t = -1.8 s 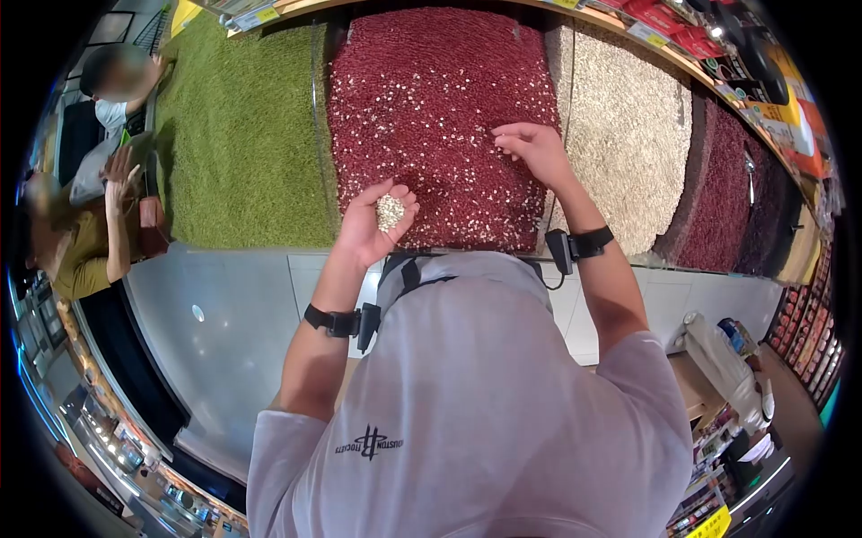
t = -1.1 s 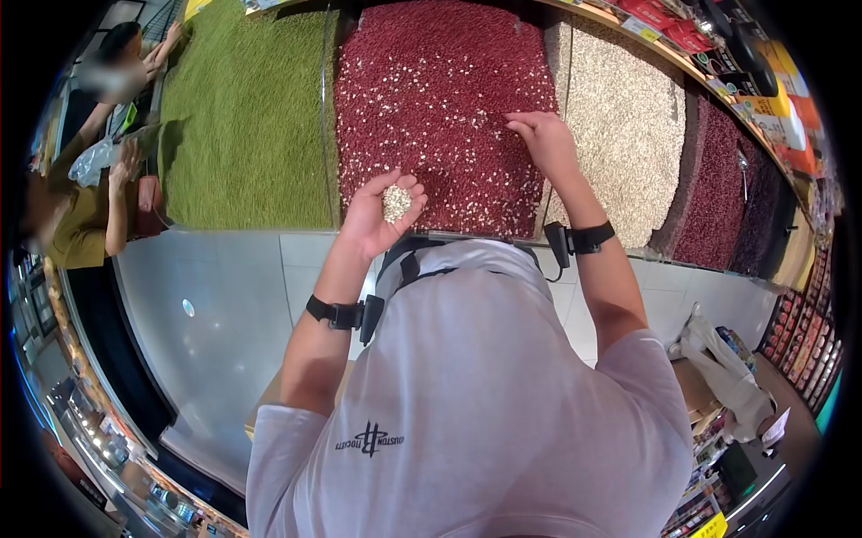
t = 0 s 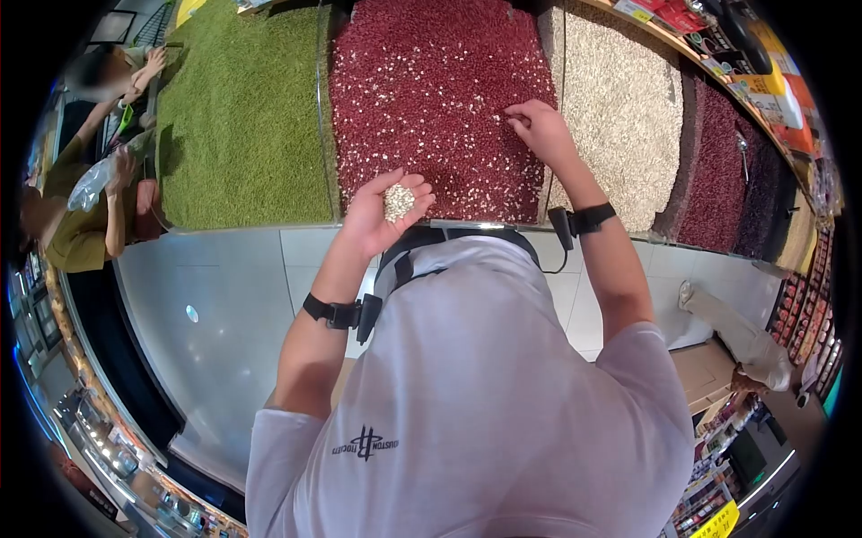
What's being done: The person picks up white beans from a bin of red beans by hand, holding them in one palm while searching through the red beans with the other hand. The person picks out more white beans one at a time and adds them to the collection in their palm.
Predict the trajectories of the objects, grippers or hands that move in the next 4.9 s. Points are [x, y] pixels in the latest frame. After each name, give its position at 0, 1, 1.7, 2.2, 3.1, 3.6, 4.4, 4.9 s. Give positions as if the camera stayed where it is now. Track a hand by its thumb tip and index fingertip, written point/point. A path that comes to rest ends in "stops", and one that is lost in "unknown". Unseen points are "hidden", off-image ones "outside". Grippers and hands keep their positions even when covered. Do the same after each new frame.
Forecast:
handful of white beans: [399, 202] [382, 194] [424, 176] [421, 183] [364, 196] [362, 184] [418, 161] [412, 176]
left hand: [398, 166]/[413, 176] [377, 160]/[393, 166] [430, 141]/[453, 148] [420, 148]/[444, 155] [357, 165]/[372, 168] [357, 154]/[373, 157] [415, 129]/[437, 134] [405, 141]/[426, 147]
right hand: [512, 118]/[510, 109] [505, 113]/[503, 106] [443, 182]/[436, 172] [455, 166]/[450, 161] [473, 96]/[483, 92] [472, 92]/[473, 93] [427, 150]/[422, 143] [423, 162]/[415, 157]

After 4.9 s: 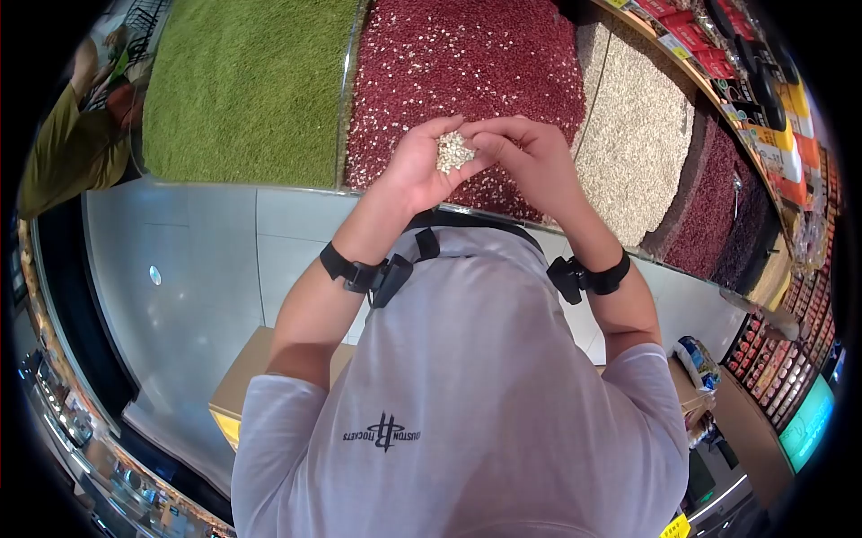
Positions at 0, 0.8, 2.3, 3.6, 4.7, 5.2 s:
handful of white beans: [454, 151] [439, 150] [442, 150] [441, 132] [435, 124] [432, 132]
left hand: [454, 114]/[476, 124] [438, 111]/[470, 122] [444, 108]/[468, 112] [446, 100]/[463, 103] [437, 92]/[457, 96] [432, 91]/[440, 110]
right hand: [483, 138]/[472, 130] [520, 112]/[517, 98] [449, 141]/[452, 132] [460, 123]/[461, 107] [461, 116]/[454, 103] [535, 104]/[540, 98]

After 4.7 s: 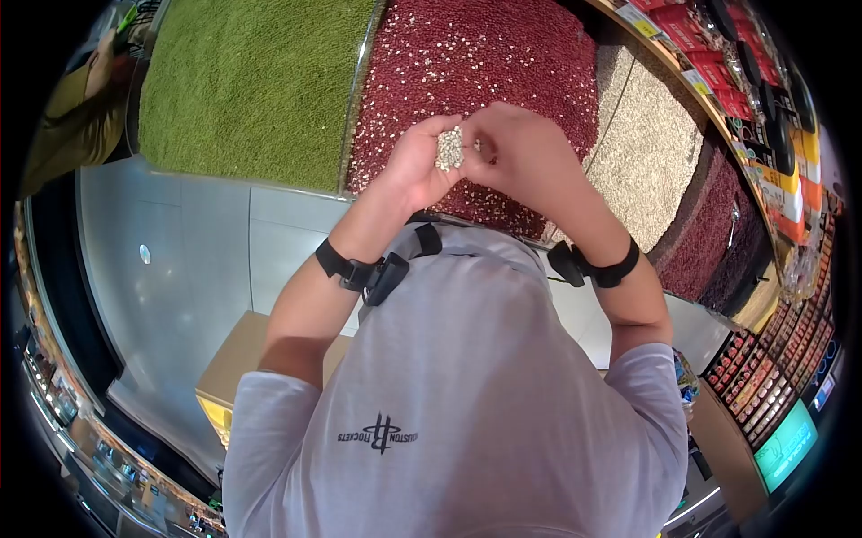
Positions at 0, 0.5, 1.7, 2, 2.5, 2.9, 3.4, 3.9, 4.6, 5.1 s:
handful of white beans: [450, 148] [447, 156] [420, 141] [418, 146] [414, 150] [421, 147] [415, 152] [412, 149] [433, 167] [450, 180]
left hand: [455, 114]/[476, 121] [450, 112]/[457, 135] [417, 108]/[446, 119] [418, 112]/[444, 125] [414, 114]/[439, 126] [419, 111]/[447, 124] [416, 115]/[443, 127] [412, 113]/[439, 126] [437, 128]/[462, 146] [452, 141]/[478, 157]
right hand: [481, 149]/[475, 134] [550, 130]/[556, 123] [478, 65]/[483, 60] [497, 74]/[501, 70] [481, 60]/[480, 55] [479, 79]/[481, 75] [479, 60]/[478, 53] [480, 63]/[479, 56] [561, 93]/[544, 87] [481, 169]/[479, 161]

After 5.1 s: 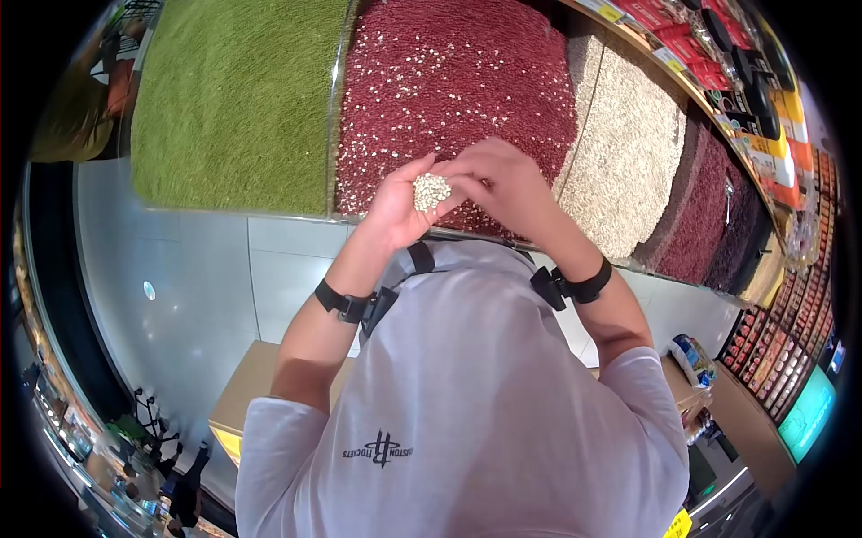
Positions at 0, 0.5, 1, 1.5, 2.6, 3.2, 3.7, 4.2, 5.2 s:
handful of white beans: [430, 191] [372, 184] [362, 211] [339, 257] hidden [294, 228] [301, 220] [296, 222] [302, 217]
left hand: [427, 152]/[454, 164] [364, 149]/[390, 151] [356, 179]/[376, 178] [323, 229]/[340, 219] unknown
right hand: [455, 176]/[452, 168] [469, 138]/[466, 132] [450, 218]/[442, 220] [403, 211]/[391, 207] [361, 202]/[354, 203] [361, 191]/[357, 185] [415, 193]/[409, 171] [357, 190]/[349, 185] [478, 186]/[467, 160]

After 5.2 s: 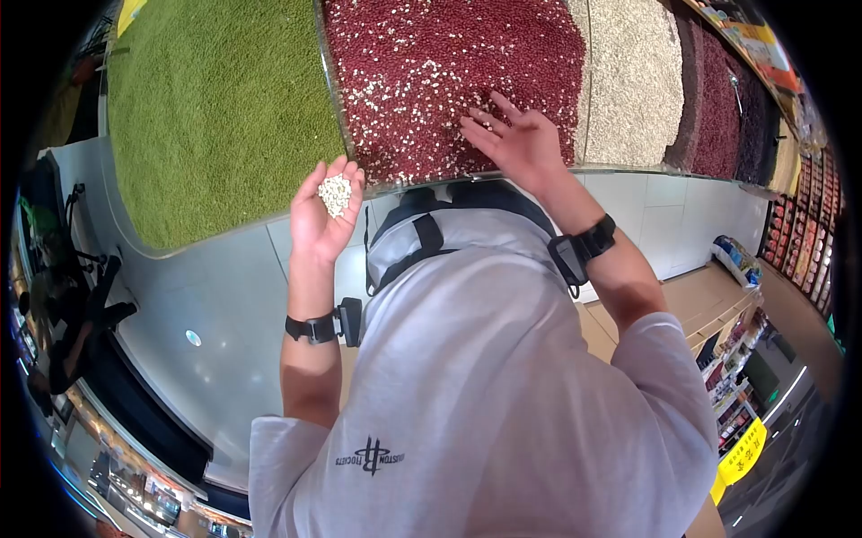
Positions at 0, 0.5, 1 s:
right hand: [513, 112]/[491, 91] [401, 176]/[391, 171] [399, 180]/[396, 174]

